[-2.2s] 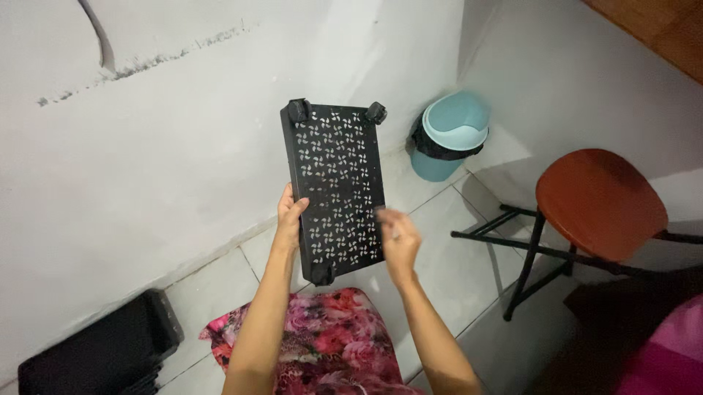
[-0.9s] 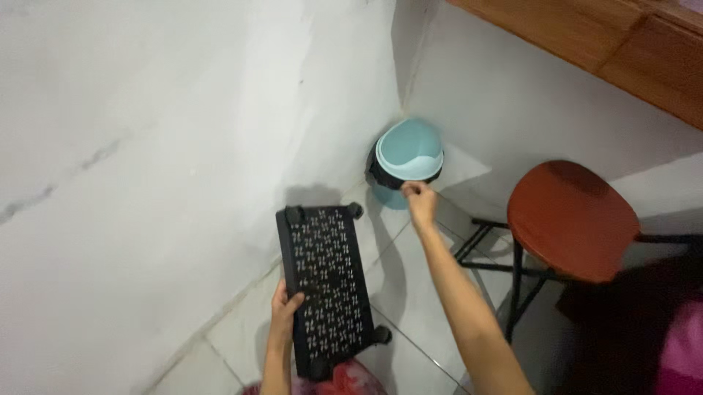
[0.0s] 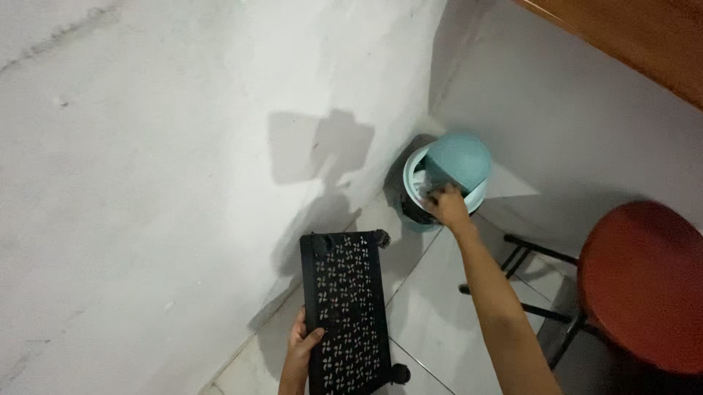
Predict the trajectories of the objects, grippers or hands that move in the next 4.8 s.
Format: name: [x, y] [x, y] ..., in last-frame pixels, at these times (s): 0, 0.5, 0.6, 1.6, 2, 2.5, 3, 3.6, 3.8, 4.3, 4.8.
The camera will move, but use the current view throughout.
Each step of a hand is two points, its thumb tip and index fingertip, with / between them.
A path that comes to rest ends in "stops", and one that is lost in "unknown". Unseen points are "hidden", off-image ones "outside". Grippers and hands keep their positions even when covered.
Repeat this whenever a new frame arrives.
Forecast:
black perforated tray with wheels: [347, 314] [350, 315] [353, 304] [328, 367] outside outside outside outside stops
left hand: [324, 325]/[318, 302] [327, 325]/[320, 297] [330, 317]/[323, 290] outside/[340, 372] outside outside outside outside outside outside outside
right hand: [429, 200]/[432, 193] [455, 186]/[459, 173] [464, 192]/[465, 184] [446, 323]/[424, 304] [318, 365]/[326, 354] [308, 377]/[310, 365] [286, 382]/[286, 375] outside outside outside outside

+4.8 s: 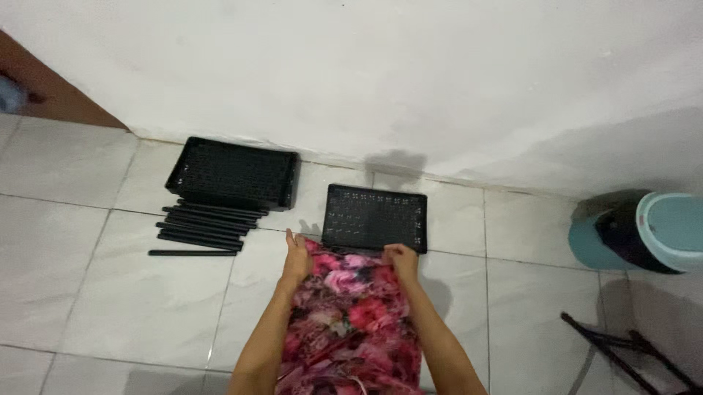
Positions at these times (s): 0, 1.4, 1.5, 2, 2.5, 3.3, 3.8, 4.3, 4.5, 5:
black tube: [193, 252] [200, 249] [197, 252] [339, 203] [393, 189] [366, 164] [363, 167] [356, 170] [360, 172] [350, 168]
left hand: [308, 249]/[301, 233] [269, 282]/[236, 260] [269, 283]/[237, 259] [255, 267]/[225, 256] [337, 237]/[336, 223] [347, 238]/[344, 220] [348, 239]/[345, 222] [347, 237]/[344, 221] [351, 235]/[342, 223] [348, 221]/[344, 222]
right hand: [386, 250]/[382, 245] [225, 259]/[223, 248] [226, 260]/[222, 248] [316, 211]/[316, 206] [374, 190]/[374, 186] [355, 174]/[362, 173] [352, 177]/[358, 176] [347, 178]/[356, 178] [348, 178]/[354, 177] [348, 149]/[351, 167]

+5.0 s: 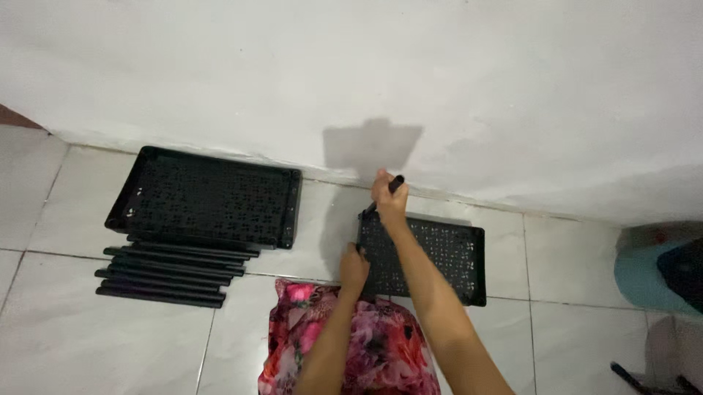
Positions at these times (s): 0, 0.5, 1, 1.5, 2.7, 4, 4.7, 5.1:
black tube: [159, 297] [159, 297] [159, 297] [159, 297] [159, 297] [246, 217] [396, 242] [404, 281]
left hand: [362, 250]/[356, 250] [363, 250]/[356, 249] [361, 250]/[355, 250] [362, 252]/[356, 251] [264, 291]/[202, 294] [253, 288]/[223, 285] [381, 271]/[382, 253] [344, 256]/[346, 246]
right hand: [381, 172]/[382, 194] [373, 184]/[382, 192] [393, 171]/[394, 195] [375, 190]/[389, 201] [279, 265]/[276, 259] [297, 260]/[287, 258] [397, 273]/[393, 258] [391, 270]/[395, 264]

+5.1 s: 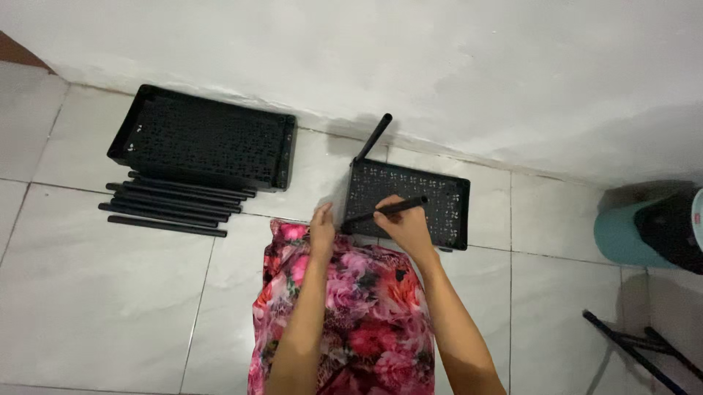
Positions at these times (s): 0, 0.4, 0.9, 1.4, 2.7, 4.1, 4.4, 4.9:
black tube: [384, 213] [373, 213] [356, 218] [357, 204] [363, 216] [364, 217] stops
left hand: [334, 206]/[336, 196] [352, 204]/[351, 209] [356, 212]/[353, 214] [357, 207]/[356, 206] [355, 215]/[354, 210] [352, 216]/[354, 207] [352, 203]/[348, 198] [251, 241]/[213, 231]
right hand: [377, 214]/[381, 209] [370, 219]/[374, 213] [351, 226]/[359, 216] [356, 194]/[362, 208] [355, 226]/[357, 212] [370, 198]/[364, 221] [363, 198]/[368, 216] [276, 228]/[281, 222]

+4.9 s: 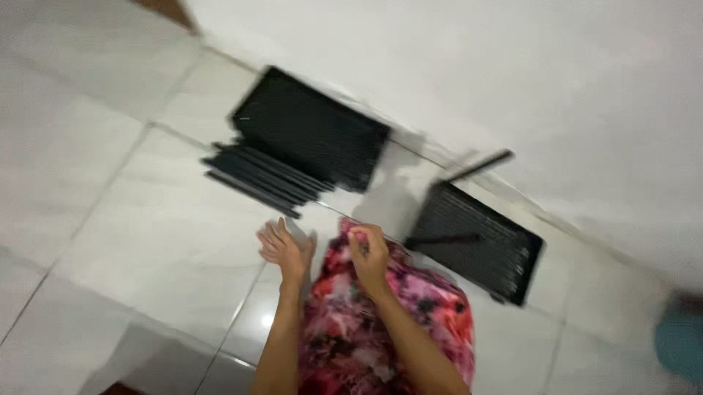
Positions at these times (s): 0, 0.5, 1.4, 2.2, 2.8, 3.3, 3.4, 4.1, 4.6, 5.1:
black perforated tray with wheels: [476, 241] [476, 241] [476, 241] [454, 257] [451, 257] stops
black tube: [253, 195] [256, 198] [455, 209] [611, 258] [571, 242] [566, 243] [571, 243] [594, 246] [571, 243] [572, 247]
left hand: [313, 239]/[283, 221] [329, 257]/[275, 234] [314, 255]/[279, 236] [501, 299]/[508, 247] [489, 298]/[495, 243] [490, 297]/[490, 239] stops
right hand: [350, 236]/[355, 231] [292, 220]/[291, 210] [398, 249]/[406, 239] [594, 243]/[579, 259] [548, 227]/[538, 244] [547, 228]/[537, 241] [543, 231]/[541, 240] [609, 224]/[588, 238] [554, 231]/[555, 244] [576, 226]/[560, 241]

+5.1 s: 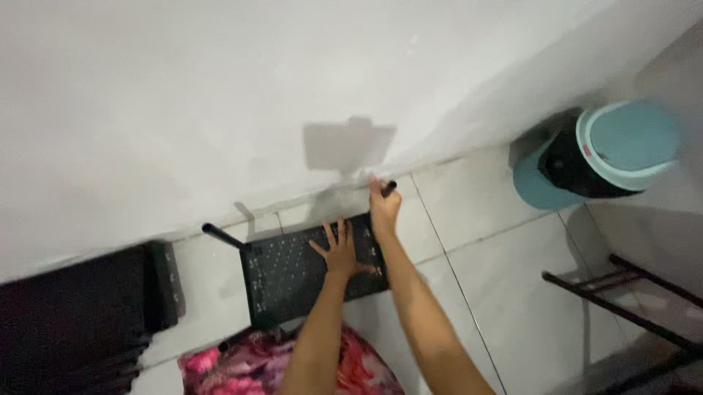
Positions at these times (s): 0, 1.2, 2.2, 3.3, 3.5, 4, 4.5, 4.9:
black perforated tray with wheels: [315, 272] [318, 264] [307, 253] [314, 261] [312, 259] [309, 253] stops
black tube: hidden hidden [89, 337] [472, 255] [435, 253] [407, 260] [389, 270] [391, 271]
left hand: [376, 272]/[346, 222] [348, 291]/[344, 276] [217, 357]/[154, 366] [350, 308]/[346, 293] [378, 287]/[375, 274] [380, 278]/[378, 266] stops
right hand: [372, 179]/[373, 199] [370, 232]/[389, 217] [140, 336]/[129, 328] [411, 265]/[410, 259] [395, 267]/[397, 261] [383, 276]/[386, 269] [382, 269]/[384, 255] [405, 238]/[401, 262]

